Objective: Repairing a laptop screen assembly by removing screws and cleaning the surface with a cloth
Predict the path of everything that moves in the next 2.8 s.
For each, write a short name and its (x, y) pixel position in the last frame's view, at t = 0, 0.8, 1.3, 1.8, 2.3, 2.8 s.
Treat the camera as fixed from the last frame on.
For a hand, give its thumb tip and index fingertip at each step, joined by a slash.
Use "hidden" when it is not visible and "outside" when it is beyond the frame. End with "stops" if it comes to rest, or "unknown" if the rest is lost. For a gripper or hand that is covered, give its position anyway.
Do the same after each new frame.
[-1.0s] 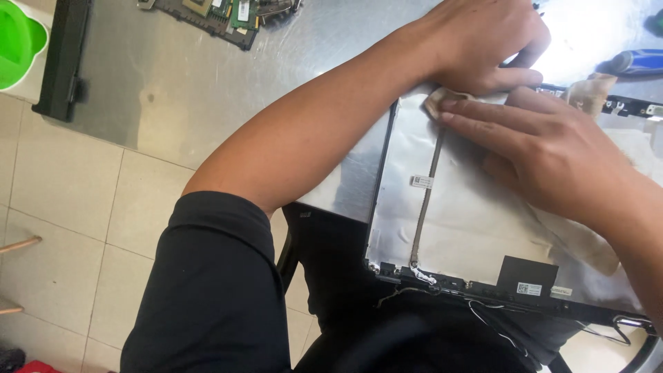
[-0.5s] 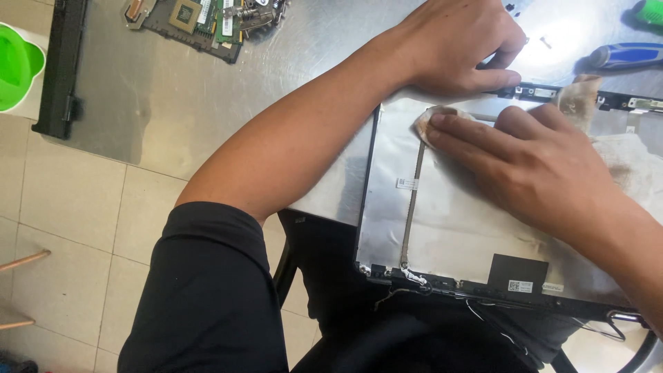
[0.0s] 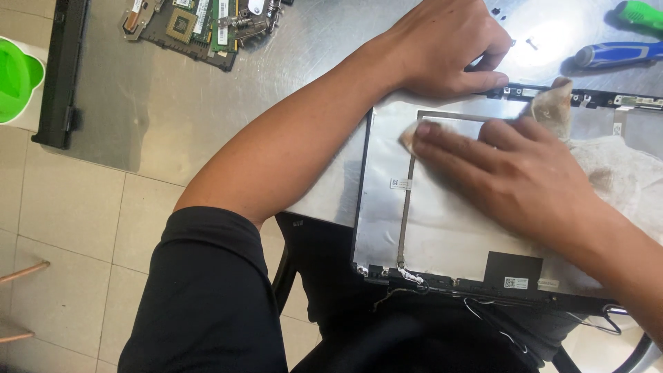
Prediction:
stained white cloth: (601, 166) (555, 189) (530, 194) (543, 192) (598, 169) outside
right hand: (461, 178)/(415, 137) (451, 202)/(400, 189) (441, 228)/(388, 231) (453, 227)/(396, 218) (454, 168)/(418, 136) (530, 153)/(493, 123)

